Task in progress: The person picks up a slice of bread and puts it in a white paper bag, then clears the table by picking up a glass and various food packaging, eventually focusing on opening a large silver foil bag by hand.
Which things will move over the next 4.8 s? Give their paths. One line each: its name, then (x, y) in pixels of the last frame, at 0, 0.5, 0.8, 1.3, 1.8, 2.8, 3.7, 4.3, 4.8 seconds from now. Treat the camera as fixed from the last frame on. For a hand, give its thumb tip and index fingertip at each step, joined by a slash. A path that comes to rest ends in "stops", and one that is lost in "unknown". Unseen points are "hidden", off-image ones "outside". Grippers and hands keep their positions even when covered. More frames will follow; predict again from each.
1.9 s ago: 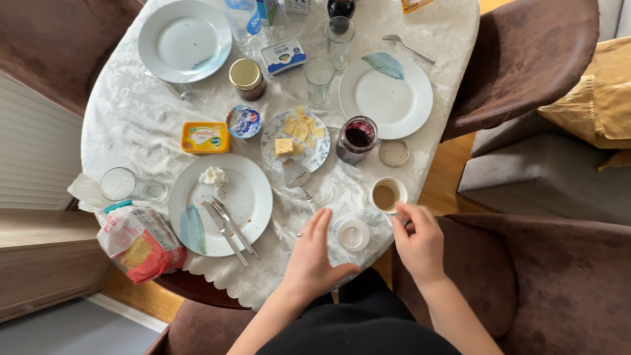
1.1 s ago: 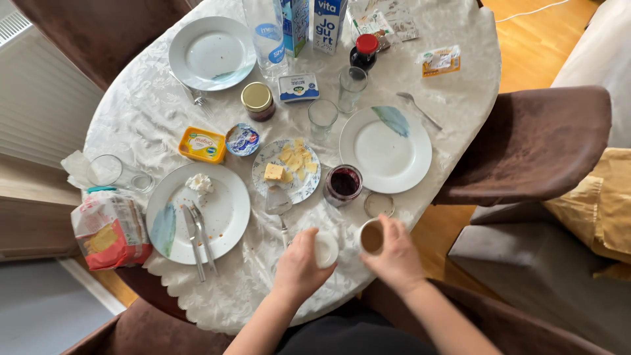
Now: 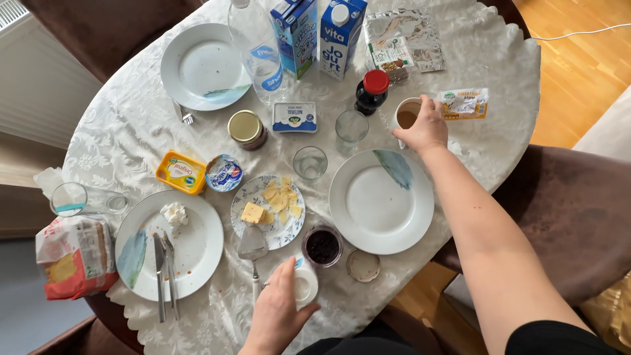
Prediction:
clear packet of dark bread: (391, 58) (391, 58) (391, 58) (394, 58) (430, 22) (288, 333) (258, 354) outside outside
left hand: (317, 308)/(292, 259) (281, 304)/(253, 269) (267, 307)/(239, 279) unknown
right hand: (393, 132)/(420, 98) (390, 122)/(419, 88) (415, 67)/(425, 77) (407, 72)/(417, 75) (454, 21)/(455, 22) (317, 293)/(319, 274) (264, 339)/(280, 303) (285, 321)/(291, 312) (325, 351)/(310, 348)

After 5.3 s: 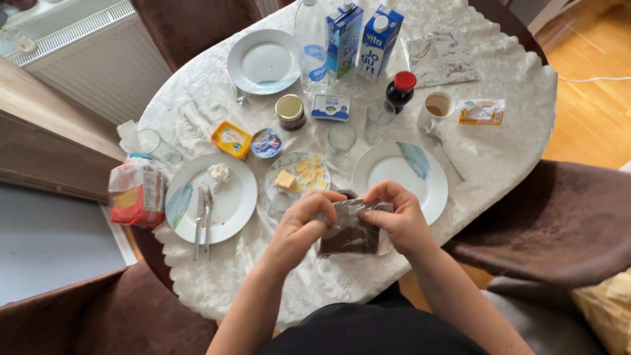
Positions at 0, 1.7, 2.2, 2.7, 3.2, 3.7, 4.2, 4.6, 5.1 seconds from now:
clear packet of dark bread: (353, 229) (383, 173) (380, 205) (278, 256) (262, 259) hidden hidden hidden (204, 286)
silver foil bag: (440, 58) (436, 50) (448, 86) (466, 141) (351, 182) (268, 265) (246, 292) (239, 269) (198, 267)
left hand: (326, 219)/(335, 221) (373, 184)/(370, 181) (367, 216)/(360, 211) (259, 265)/(259, 263) (249, 260)/(246, 268) (246, 255)/(247, 255) (224, 280)/(233, 284) (208, 301)/(236, 295) (224, 277)/(238, 286)
right hand: (359, 214)/(366, 200) (474, 41)/(476, 46) unknown

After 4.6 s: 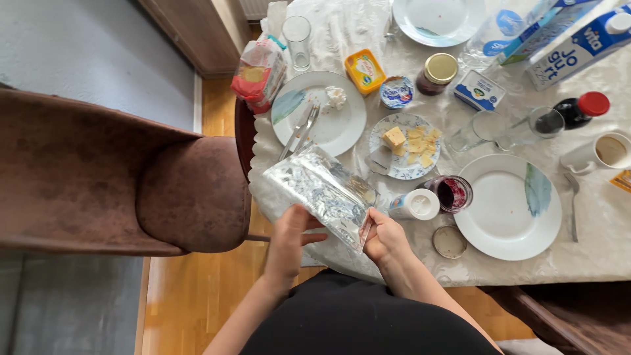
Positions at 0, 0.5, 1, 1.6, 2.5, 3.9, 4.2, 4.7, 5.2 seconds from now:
clear packet of dark bread: hidden (320, 188) (320, 188) (320, 188) (320, 188) (320, 188) (320, 188) (320, 188) (333, 187)
silver foil bag: (321, 194) (331, 170) (347, 163) (350, 168) (349, 181) (336, 194) (354, 204) (369, 233) (373, 258)
left hand: (301, 205)/(320, 215) (334, 193)/(340, 208) (347, 189)/(350, 188) (341, 202)/(351, 199) (356, 200)/(346, 212) (364, 232)/(358, 237) (378, 257)/(360, 259) (343, 229)/(353, 229) (320, 209)/(340, 184)
right hand: (367, 203)/(366, 207) (332, 214)/(334, 197) (346, 207)/(350, 191) (343, 208)/(344, 203) (376, 210)/(377, 219) (369, 224)/(376, 236) (395, 218)/(399, 227) (388, 251)/(392, 246) (392, 277)/(395, 273)

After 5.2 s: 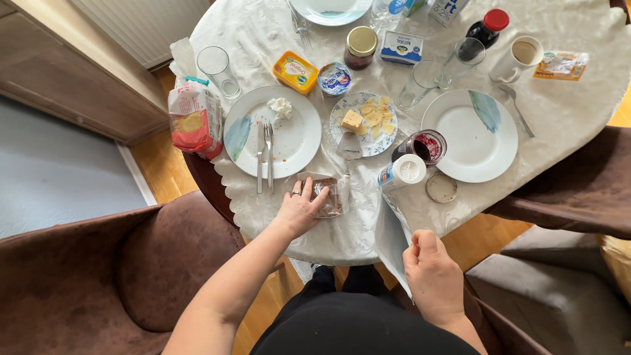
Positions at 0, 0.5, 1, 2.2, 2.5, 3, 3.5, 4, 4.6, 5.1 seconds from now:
clear packet of dark bread: (321, 195) (320, 198) (354, 216) (367, 210) hidden hidden hidden hidden hidden hidden
silver foil bag: (393, 242) (389, 236) (381, 220) (381, 209) (365, 230) (374, 231) (380, 218) (375, 221) (370, 218) (363, 205)
left hand: (319, 220)/(326, 189) (301, 203)/(310, 201) (331, 212)/(334, 201) (355, 222)/(350, 221) (349, 227)/(342, 222) (353, 226)/(356, 228) (363, 220)/(367, 221) (356, 222)/(358, 226) (329, 206)/(329, 200) (332, 201)/(335, 207)
right hand: (418, 250)/(418, 245) (408, 244)/(412, 241) (376, 235)/(385, 235) (368, 231)/(384, 204) (364, 232)/(380, 207) (394, 228)/(404, 204) (406, 225)/(404, 222) (392, 230)/(395, 215) (405, 223)/(403, 216) (388, 212)/(375, 206)

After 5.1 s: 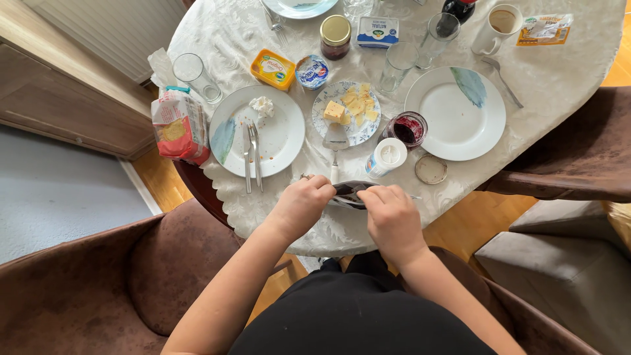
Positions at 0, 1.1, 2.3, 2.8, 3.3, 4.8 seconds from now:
silver foil bag: (350, 194) (354, 202) (342, 209) (341, 199) (354, 200) (369, 201)
left hand: (320, 193)/(324, 199) (337, 210)/(329, 213) (294, 206)/(290, 179) (330, 216)/(323, 205) (321, 193)/(328, 188) (320, 196)/(324, 189)
right hand: (374, 199)/(360, 194) (348, 211)/(350, 213) (391, 197)/(391, 189) (367, 198)/(372, 186) (394, 175)/(394, 186) (432, 158)/(427, 165)

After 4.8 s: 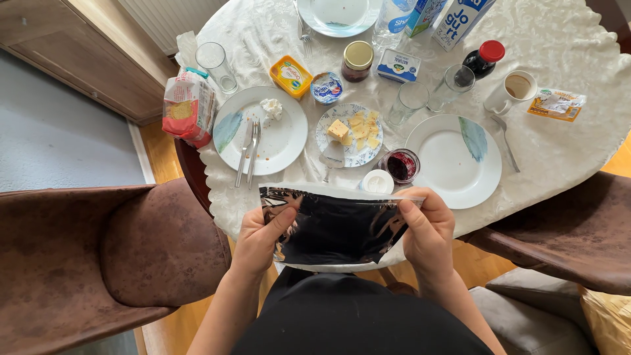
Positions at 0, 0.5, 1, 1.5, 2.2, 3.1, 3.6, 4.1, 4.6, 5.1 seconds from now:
silver foil bag: (337, 225) (336, 216) (334, 208) (322, 204) (324, 212) (330, 219) (322, 212) (325, 224) (332, 224) (329, 227)
left hand: (294, 208)/(299, 202) (296, 202)/(302, 194) (299, 196)/(306, 190) (295, 191)/(301, 186) (304, 200)/(310, 197) (314, 210)/(320, 210) (321, 216)/(319, 215) (316, 222)/(314, 218) (321, 213)/(314, 220) (313, 222)/(310, 230)
right hand: (405, 200)/(400, 205) (392, 200)/(395, 199) (372, 195)/(374, 187) (357, 188)/(363, 179) (346, 189)/(350, 193) (344, 197)/(348, 199) (333, 210)/(336, 211) (334, 216)/(334, 217) (332, 214)/(334, 217) (333, 220)/(336, 223)

